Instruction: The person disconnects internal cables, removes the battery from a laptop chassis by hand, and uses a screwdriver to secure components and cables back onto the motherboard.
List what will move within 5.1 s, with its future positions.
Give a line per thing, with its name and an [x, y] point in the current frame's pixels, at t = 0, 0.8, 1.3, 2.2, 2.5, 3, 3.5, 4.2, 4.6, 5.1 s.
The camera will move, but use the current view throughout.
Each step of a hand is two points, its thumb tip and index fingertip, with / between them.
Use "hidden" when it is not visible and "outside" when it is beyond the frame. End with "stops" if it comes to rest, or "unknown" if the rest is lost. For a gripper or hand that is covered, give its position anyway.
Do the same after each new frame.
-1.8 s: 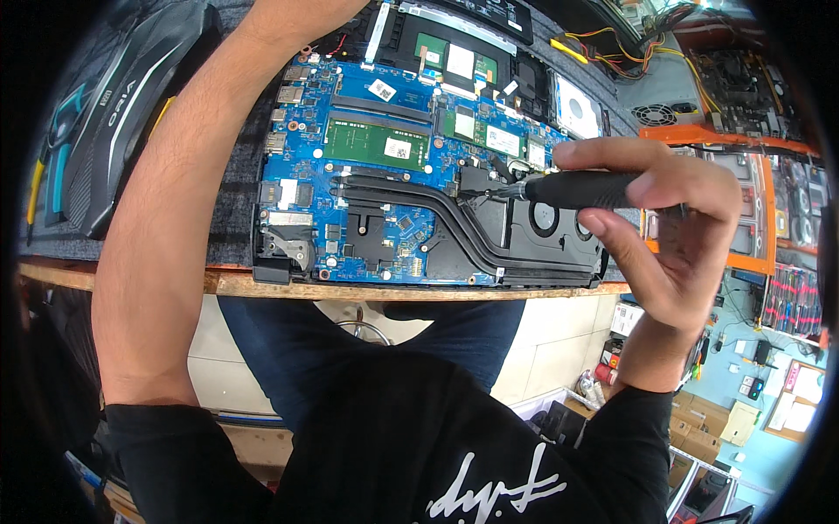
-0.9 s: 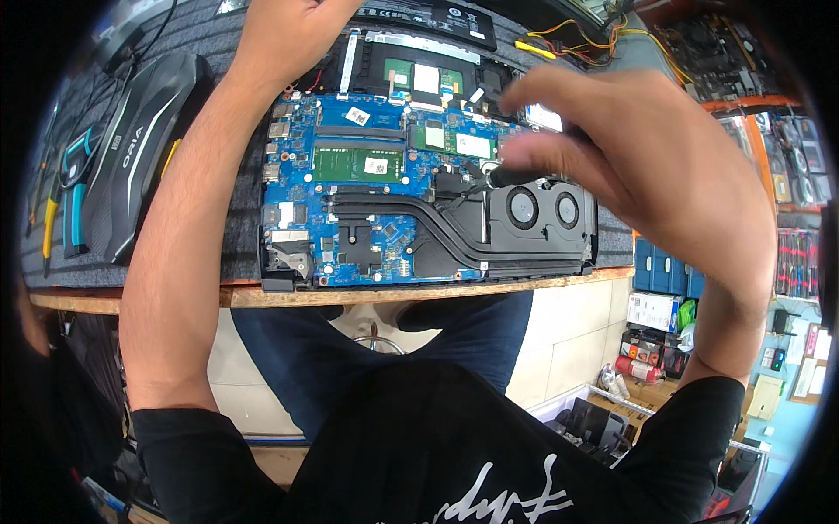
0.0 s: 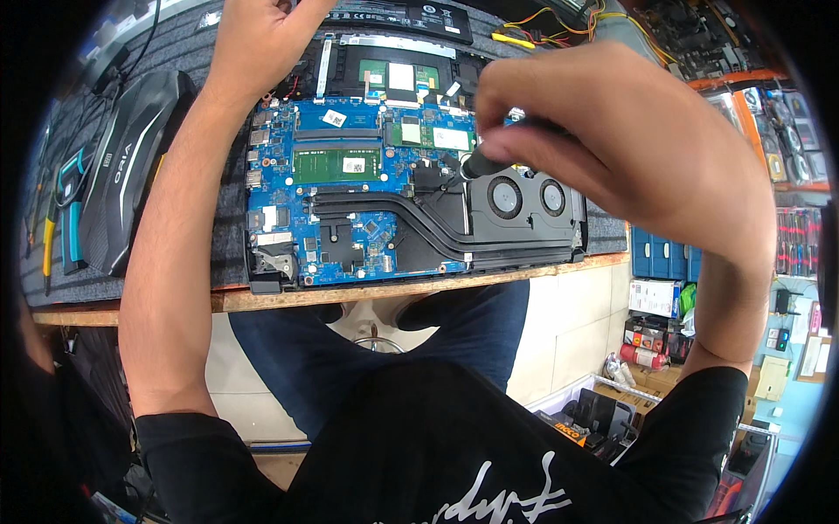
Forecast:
black-handled precision screwdriver: [490, 161] [496, 155] [542, 100] [484, 107] [461, 132] [458, 101] [459, 135] [462, 128] [457, 129] [452, 141]
left hand: outside outside [416, 138]/[431, 112] outside outside outside outside [364, 24]/[364, 13] outside [212, 11]/[214, 4]
right hand: [483, 159]/[475, 134] [513, 171]/[488, 134] [561, 114]/[547, 71] [491, 116]/[496, 92] [480, 118]/[518, 96] [464, 123]/[480, 85] [485, 121]/[477, 116] [497, 132]/[486, 112] [484, 132]/[488, 104] [475, 131]/[488, 111]

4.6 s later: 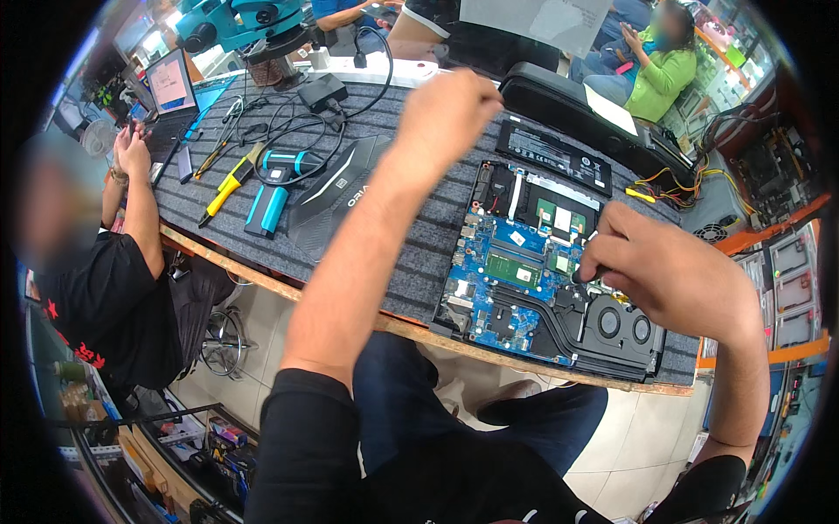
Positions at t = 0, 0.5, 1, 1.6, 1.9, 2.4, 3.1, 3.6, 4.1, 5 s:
black-handled precision screwdriver: [590, 272] [585, 278] [579, 278] [580, 276] [581, 276] [583, 274] [594, 266] [587, 274] [588, 277] [635, 173]
left hand: [494, 108]/[487, 101] [418, 97]/[419, 91] [424, 101]/[424, 95] [423, 102]/[421, 93] [429, 99]/[428, 85] [425, 95]/[425, 90] [447, 67]/[440, 65] [428, 97]/[426, 86] [432, 95]/[422, 88] [551, 198]/[546, 186]
right hand: [603, 278]/[609, 261] [599, 276]/[608, 264] [592, 274]/[600, 264] [593, 264]/[603, 260] [594, 265]/[606, 262] [595, 262]/[606, 259] [610, 275]/[605, 256] [613, 272]/[609, 257] [612, 281]/[606, 266] [642, 182]/[637, 158]

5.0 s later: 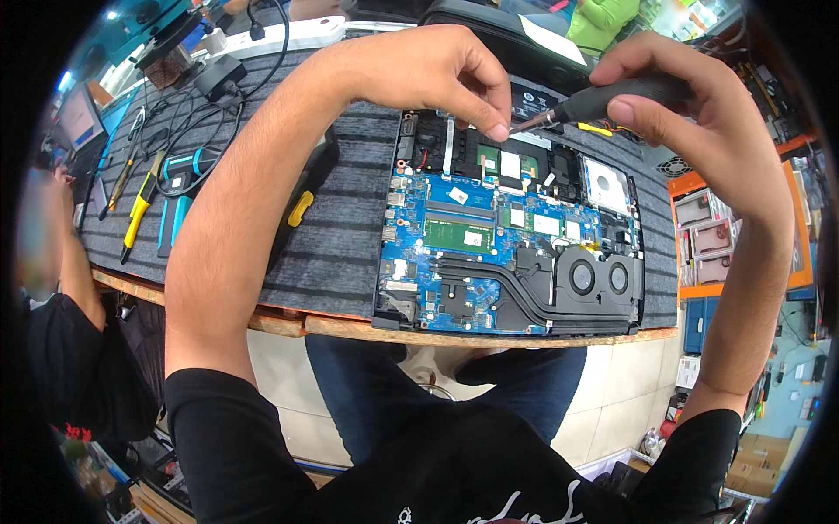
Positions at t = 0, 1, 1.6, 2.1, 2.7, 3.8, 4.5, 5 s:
black-handled precision screwdriver: [603, 102] [631, 122] [643, 122] [611, 157] [620, 148] [617, 156] [561, 220] [611, 248]
left hand: [495, 142]/[487, 129] [336, 57]/[329, 53] [337, 51]/[330, 49] [329, 54]/[322, 51] [331, 42]/[324, 43] [331, 63]/[325, 57] [348, 27]/[340, 20] [339, 28]/[326, 24]
right hand: [615, 112]/[604, 84] [656, 138]/[649, 109] [662, 137]/[653, 107] [639, 178]/[646, 138] [656, 164]/[659, 130] [660, 165]/[661, 129] [576, 232]/[580, 202] [628, 260]/[637, 231]

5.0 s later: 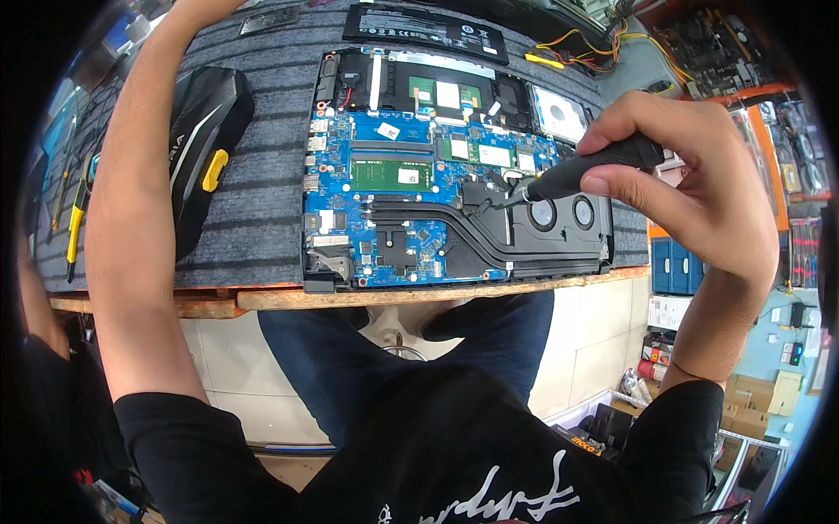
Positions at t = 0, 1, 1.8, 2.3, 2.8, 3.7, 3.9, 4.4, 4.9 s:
black-handled precision screwdriver: [577, 172] [528, 218] [503, 230] [475, 256] [483, 228] [471, 239] [478, 241] [539, 35] outside
left hand: outside outside outside outside outside outside outside [365, 18]/[367, 18] outside
right hand: [599, 184]/[607, 151] [546, 238]/[553, 199] [475, 278]/[513, 223] [489, 271]/[490, 234] [530, 246]/[513, 207] [520, 242]/[509, 203] [529, 237]/[512, 209] [573, 60]/[554, 15] outside

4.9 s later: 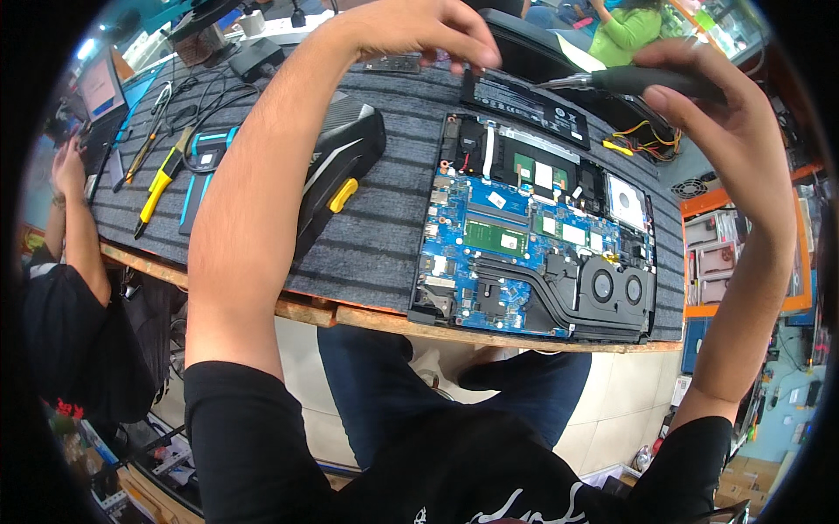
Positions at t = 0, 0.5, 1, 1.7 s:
black-handled precision screwdriver: [631, 81] [658, 108] [674, 124] [695, 222]
left hand: [490, 62]/[485, 64] [378, 48]/[372, 46] [367, 50]/[362, 48] [376, 47]/[365, 44]
right hand: [653, 100]/[643, 68] [678, 128]/[668, 95] [693, 148]/[687, 115] [705, 231]/[698, 221]

